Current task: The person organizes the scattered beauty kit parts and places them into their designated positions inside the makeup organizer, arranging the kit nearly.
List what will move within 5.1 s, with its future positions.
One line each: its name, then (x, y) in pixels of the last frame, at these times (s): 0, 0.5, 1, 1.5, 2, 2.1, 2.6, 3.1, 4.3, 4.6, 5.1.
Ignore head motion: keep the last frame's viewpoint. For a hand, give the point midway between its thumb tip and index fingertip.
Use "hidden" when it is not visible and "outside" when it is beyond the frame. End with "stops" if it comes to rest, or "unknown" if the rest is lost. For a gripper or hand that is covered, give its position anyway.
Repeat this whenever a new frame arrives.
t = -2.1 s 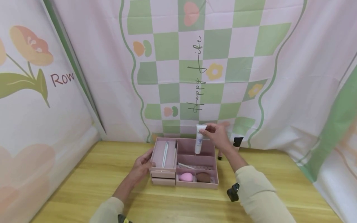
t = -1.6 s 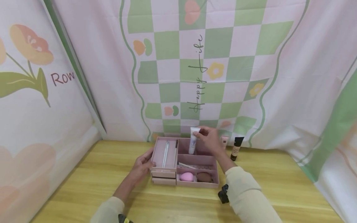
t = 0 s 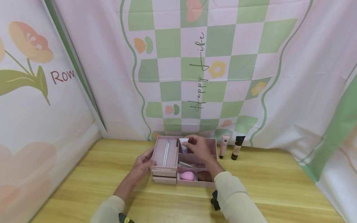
black and beige foundation tube: (238, 147) (238, 147) (238, 147) (238, 147) (238, 147) (238, 147) (238, 147) (238, 148) (239, 148) (240, 145) (240, 137)
right hand: (191, 141) (193, 141) (202, 141) (221, 134) (245, 129) (249, 128) (253, 133) (248, 135) (248, 139) (249, 136) (250, 128)

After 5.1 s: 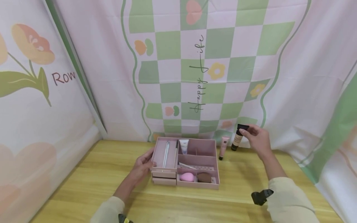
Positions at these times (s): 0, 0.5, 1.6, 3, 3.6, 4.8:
black and beige foundation tube: (239, 138) (234, 134) (206, 142) (200, 149) stops
right hand: (249, 129) (244, 125) (213, 133) (207, 145) (209, 144) (230, 141)

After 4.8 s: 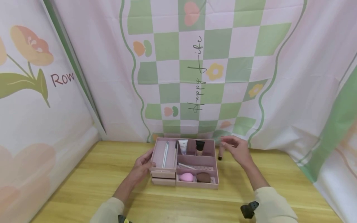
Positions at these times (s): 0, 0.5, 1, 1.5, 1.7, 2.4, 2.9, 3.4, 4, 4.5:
pink tube with black cap: (221, 149) (221, 149) (223, 148) (223, 147) (222, 147) (222, 148) (223, 144) (224, 140) (222, 139) (216, 141)
right hand: (229, 141) (240, 139) (235, 139) (231, 139) (230, 138) (231, 138) (232, 135) (234, 130) (232, 128) (226, 132)

